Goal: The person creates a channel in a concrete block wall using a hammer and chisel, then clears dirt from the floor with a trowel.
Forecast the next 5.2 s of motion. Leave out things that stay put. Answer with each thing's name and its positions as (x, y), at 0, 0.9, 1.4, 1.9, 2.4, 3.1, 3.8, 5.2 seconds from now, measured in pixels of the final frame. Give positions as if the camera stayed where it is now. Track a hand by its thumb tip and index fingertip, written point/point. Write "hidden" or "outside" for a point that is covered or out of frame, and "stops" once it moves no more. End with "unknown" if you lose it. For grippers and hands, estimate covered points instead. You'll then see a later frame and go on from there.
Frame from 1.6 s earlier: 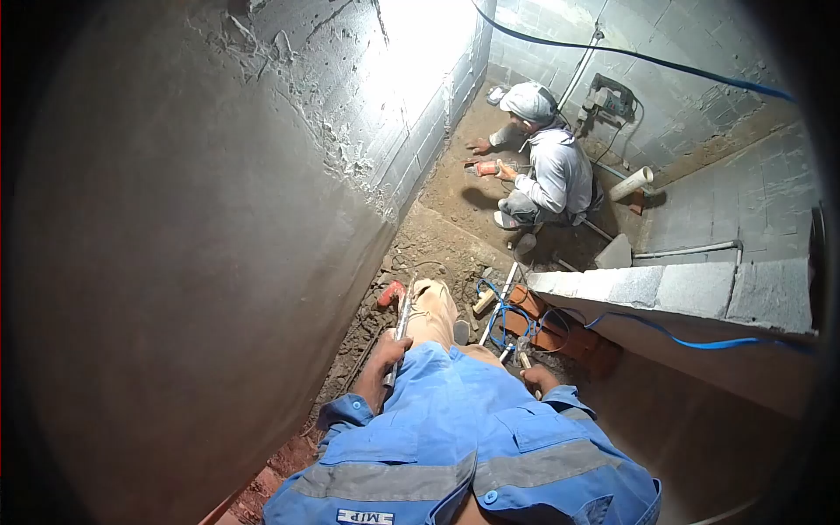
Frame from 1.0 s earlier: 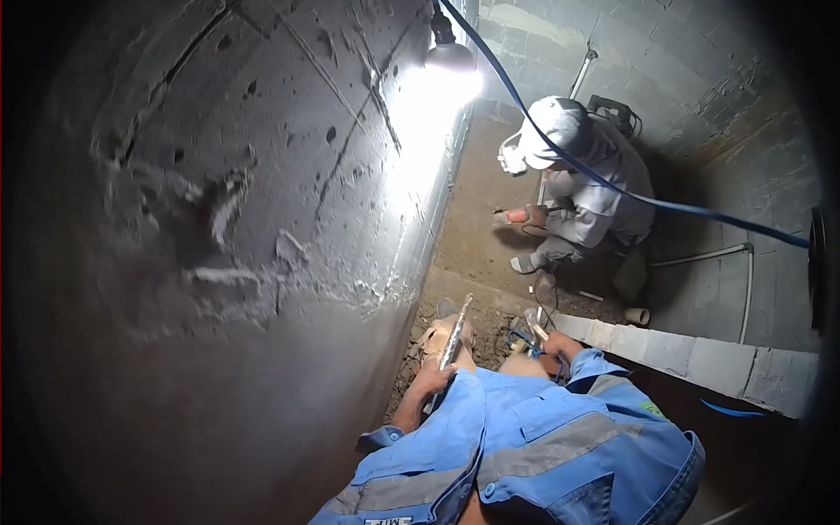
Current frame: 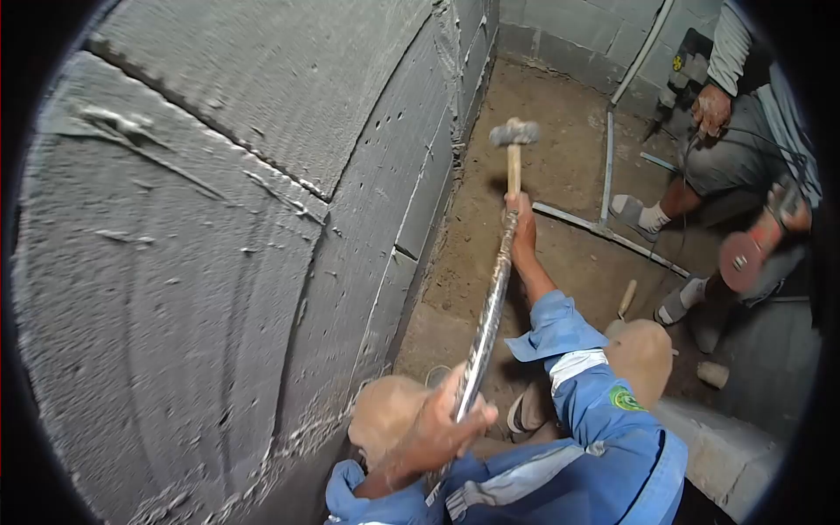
long steel chisel: (482, 344) (466, 309) (468, 316) (460, 322) (451, 325) (441, 335) (472, 324) (449, 394)
wooden-handled club hammer: (514, 168) (496, 179) (515, 189) (487, 208) (480, 219) (487, 200) (485, 238) (481, 315)
left hand: (497, 411)/(481, 372) (483, 418)/(469, 363) (481, 415)/(455, 366) (474, 423)/(446, 374) (467, 430)/(437, 379) (465, 440)/(435, 387) (485, 426)/(467, 381) (461, 418)/(469, 381)
right hand: (510, 199)/(506, 206) (485, 192)/(487, 198) (500, 199)/(498, 206) (477, 217)/(476, 225) (472, 226)/(471, 234) (479, 205)/(478, 214) (477, 249)/(475, 255) (470, 324)/(472, 335)

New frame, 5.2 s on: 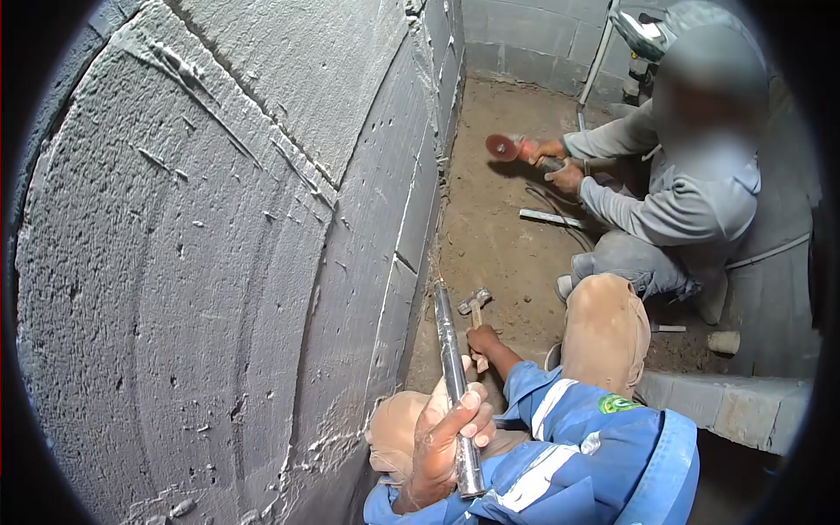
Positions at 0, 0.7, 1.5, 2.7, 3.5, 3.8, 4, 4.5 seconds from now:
long steel chisel: (453, 375) (448, 403) (433, 426) (426, 431) (432, 430) stops
left hand: (469, 397)/(472, 361) (466, 426)/(468, 382) (450, 449)/(452, 405) (447, 456)/(448, 410) (454, 460)/(454, 413) stops

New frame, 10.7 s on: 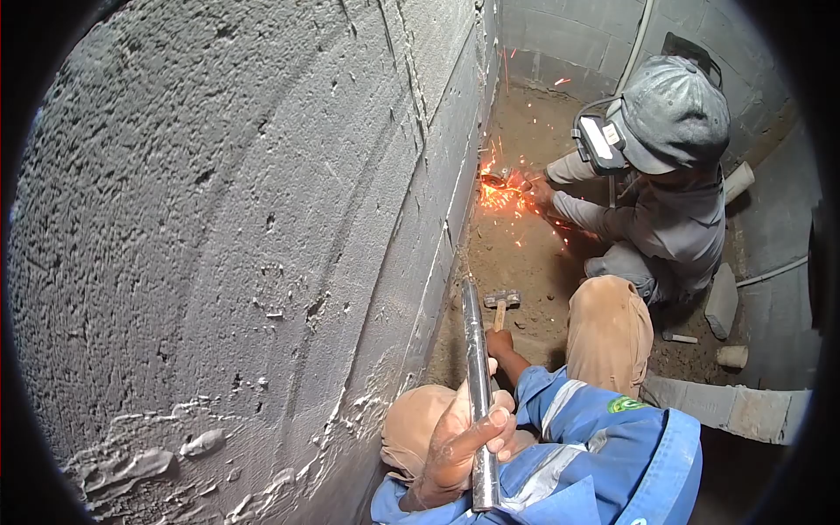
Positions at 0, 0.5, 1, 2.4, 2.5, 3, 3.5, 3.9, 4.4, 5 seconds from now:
long steel chisel: hidden (475, 382) (473, 382) (465, 369) (465, 368) (469, 379) (473, 381) (477, 383) (474, 395) (480, 393)
wooden-handled club hammer: (500, 315) (498, 316) (497, 319) (493, 331) (493, 331) (496, 334) (498, 334) stops
right hand: (487, 325)/(491, 338) (486, 328)/(489, 339) (484, 329)/(488, 342) (482, 344)/(484, 355) (481, 344)/(484, 355) (483, 347)/(487, 357) (486, 346)/(490, 356) stops

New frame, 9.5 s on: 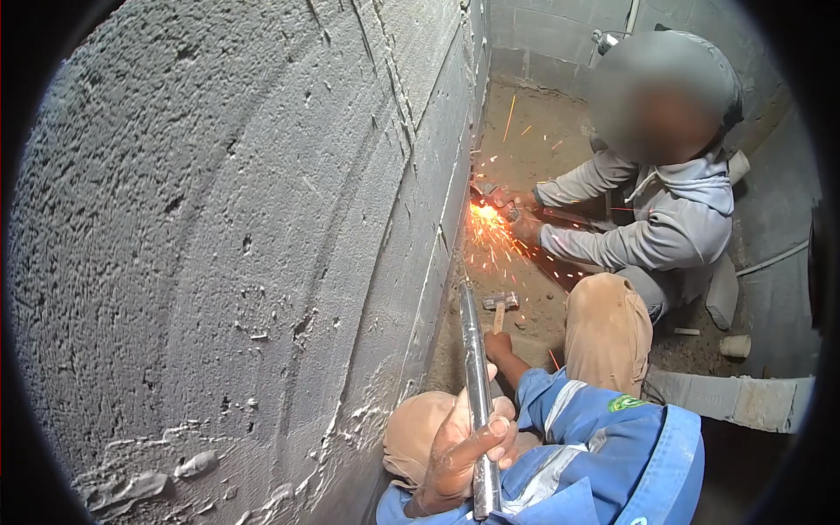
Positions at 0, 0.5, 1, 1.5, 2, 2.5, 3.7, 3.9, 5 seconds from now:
long steel chisel: (478, 386) (476, 387) (476, 392) (459, 384) (464, 352) (481, 319) (481, 299) (480, 305) (460, 312)
wooden-handled club hammer: (499, 318) (498, 317) (498, 317) (490, 317) (481, 292) (479, 216) (500, 193) (472, 252) (473, 268)
left hand: (503, 422)/(498, 370) (500, 426)/(497, 370) (499, 428)/(497, 375) (482, 422)/(480, 370) (491, 398)/(478, 353) (526, 364)/(497, 331) (523, 337)/(494, 322) (525, 344)/(504, 334) (510, 358)/(490, 353)
right hand: (486, 328)/(490, 340) (484, 327)/(490, 340) (486, 330)/(489, 339) (477, 328)/(479, 339) (473, 302)/(476, 314) (483, 231)/(488, 233) (487, 220)/(497, 219) (476, 270)/(484, 268) (477, 288)/(484, 287)

